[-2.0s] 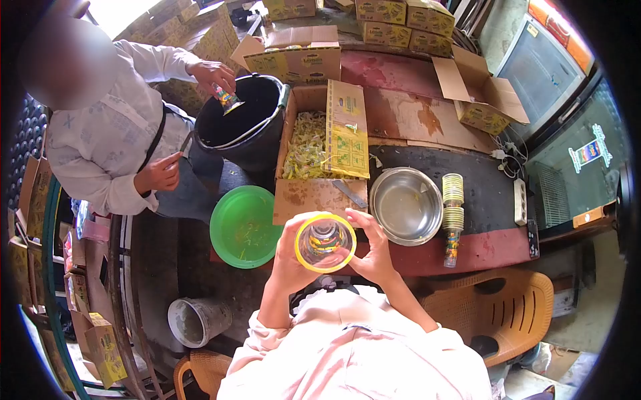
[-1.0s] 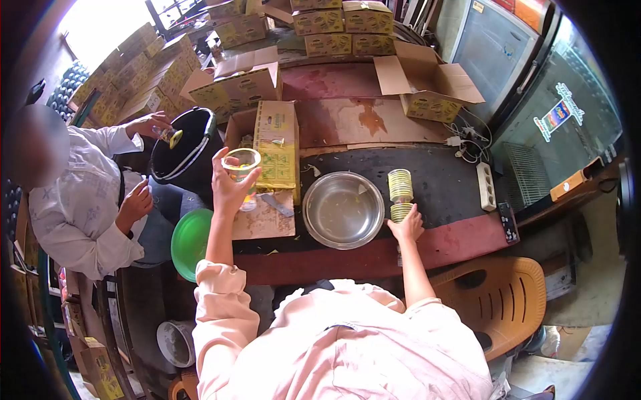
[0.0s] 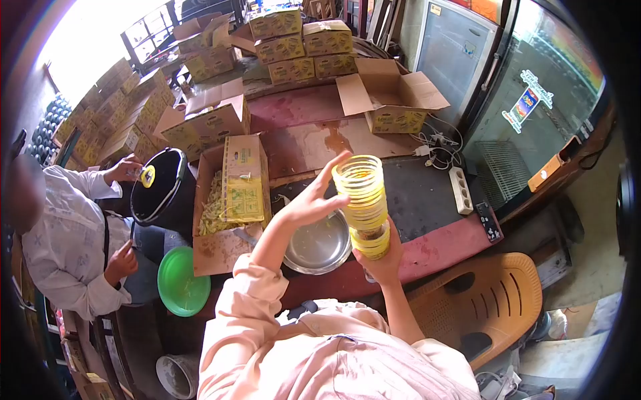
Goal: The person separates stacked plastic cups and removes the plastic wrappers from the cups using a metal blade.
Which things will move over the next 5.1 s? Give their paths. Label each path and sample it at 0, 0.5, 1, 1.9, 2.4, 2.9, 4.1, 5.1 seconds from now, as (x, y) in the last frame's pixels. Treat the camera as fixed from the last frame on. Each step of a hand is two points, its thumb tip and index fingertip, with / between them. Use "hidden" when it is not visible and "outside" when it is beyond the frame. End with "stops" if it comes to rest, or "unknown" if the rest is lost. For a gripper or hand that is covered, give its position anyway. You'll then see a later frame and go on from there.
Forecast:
stack of yellow-rimmed plastic cups: (371, 240) (324, 222) (291, 226) (279, 214) (243, 201) (242, 201) (249, 198) (255, 218)
stack of yellow-rimmed plastic cups: (362, 192) (328, 148) (320, 164) (286, 139) (228, 115) (229, 118) (237, 123) (245, 139)
left hand: (352, 201)/(338, 151) (339, 254)/(329, 213) (318, 263)/(306, 212) (312, 245)/(297, 203) (299, 232)/(284, 198) (296, 232)/(287, 209) (294, 230)/(284, 201) (300, 243)/(280, 205)
right hand: (355, 249)/(383, 216) (356, 215)/(358, 186) (333, 147)/(344, 116) (339, 154)/(353, 124) (292, 235)/(295, 208) (288, 233)/(291, 210) (283, 216)/(286, 186) (285, 224)/(289, 188)

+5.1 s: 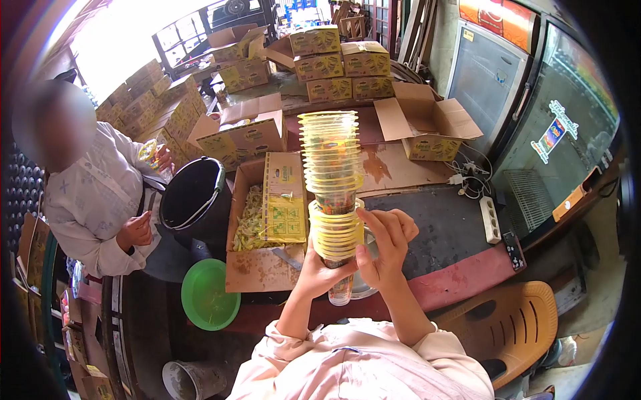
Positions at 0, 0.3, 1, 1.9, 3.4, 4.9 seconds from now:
clear plastic cup with yellow rim: hidden hidden hidden (370, 160) (363, 233) hidden
stack of yellow-rimmed plastic cups: (337, 238) (334, 241) (332, 241) (327, 244) (327, 176) (344, 223)
stack of yellow-rimmed plastic cups: (330, 155) (332, 162) (338, 168) (357, 190) (301, 105) (343, 149)
left hand: (360, 265)/(339, 225) (353, 273)/(333, 228) (349, 271)/(324, 223) (335, 274)/(321, 223) (350, 197)/(329, 166) (361, 260)/(329, 212)
right hand: (356, 245)/(363, 210) (385, 175)/(404, 125) (353, 138)/(343, 116) (379, 186)/(354, 147) (356, 246)/(367, 185) (375, 221)/(391, 182)

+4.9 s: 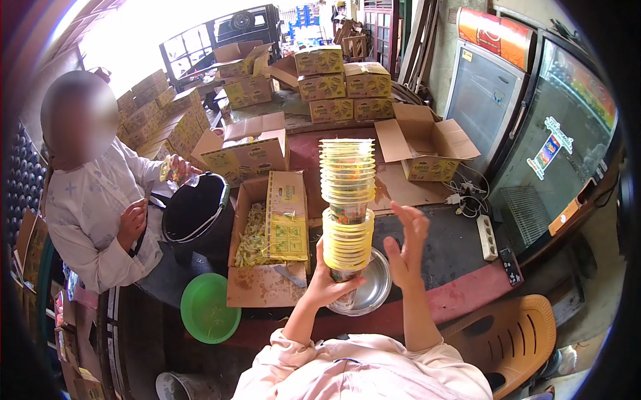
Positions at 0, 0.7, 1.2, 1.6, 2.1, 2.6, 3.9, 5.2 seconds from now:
stack of yellow-rimmed plastic cups: (348, 245) (361, 253) (366, 258) (373, 259) (378, 260) (384, 267) (446, 224) (395, 103)
stack of yellow-rimmed plastic cups: (348, 174) (348, 179) (350, 187) (354, 190) (353, 191) (362, 196) (416, 229) (456, 106)
left hand: (363, 279)/(333, 234) (365, 289)/(336, 243) (364, 295)/(339, 249) (368, 294)/(338, 248) (368, 297)/(341, 250) (369, 300)/(340, 251) (382, 300)/(371, 249) (242, 258)/(205, 234)
right hand: (378, 244)/(392, 207) (368, 237)/(380, 209) (366, 241)/(382, 208) (371, 236)/(391, 193) (368, 236)/(389, 197) (389, 228)/(410, 186) (409, 201)/(392, 200) (417, 146)/(439, 129)

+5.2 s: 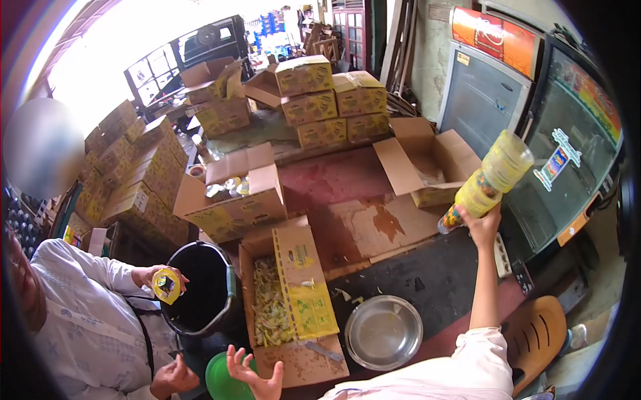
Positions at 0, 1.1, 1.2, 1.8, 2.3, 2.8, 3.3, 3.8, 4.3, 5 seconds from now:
stack of yellow-rimmed plastic cups: (475, 198) (298, 183) (298, 183) (345, 162) (312, 158) (350, 161) stops
stack of yellow-rimmed plastic cups: (506, 162) (275, 172) (276, 172) (314, 155) (318, 184) (327, 177) stops
left hand: (280, 363)/(231, 353) (272, 329)/(241, 315) (272, 329)/(240, 316) (268, 327)/(238, 316) (309, 305)/(317, 288) (269, 360)/(238, 348) outside unknown
right hand: (460, 208)/(483, 186) (299, 193)/(299, 169) (299, 194)/(299, 169) (343, 167)/(338, 150) (313, 173)/(299, 170) (371, 234)/(371, 213) (414, 310)/(421, 295) (422, 291)/(426, 278) (361, 196)/(368, 187) (331, 183)/(318, 160)

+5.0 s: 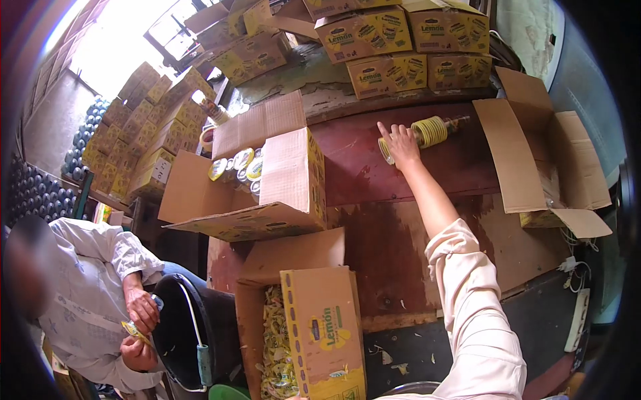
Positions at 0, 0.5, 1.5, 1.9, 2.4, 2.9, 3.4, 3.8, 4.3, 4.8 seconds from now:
stack of yellow-rimmed plastic cups: (432, 131) (442, 145) outside hidden hidden hidden hidden hidden hidden (401, 248)
stack of yellow-rimmed plastic cups: (394, 147) (400, 164) hidden hidden outside hidden hidden hidden hidden (418, 310)
right hand: (400, 162)/(381, 121) (442, 160)/(416, 134) unknown

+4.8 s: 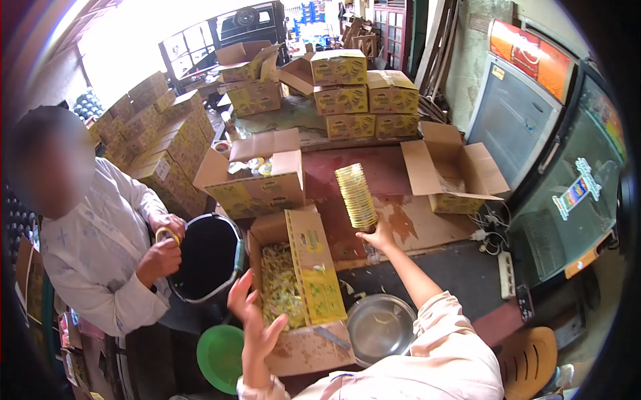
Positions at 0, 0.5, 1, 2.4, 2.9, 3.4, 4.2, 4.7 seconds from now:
stack of yellow-rimmed plastic cups: (353, 187) (327, 180) (321, 182) hidden (323, 181) stops
stack of yellow-rimmed plastic cups: (364, 219) (330, 205) (325, 208) hidden hidden hidden (328, 211) (328, 211)
sealed drink cup with yellow lid: hidden hidden hidden (279, 176) (277, 174) (275, 172) (342, 197) (384, 281)
left hand: (286, 315)/(240, 280) (231, 327)/(200, 321) (236, 332)/(206, 327) unknown
right hand: (356, 235)/(372, 212) (322, 211)/(340, 200) (311, 173)/(315, 173) unknown

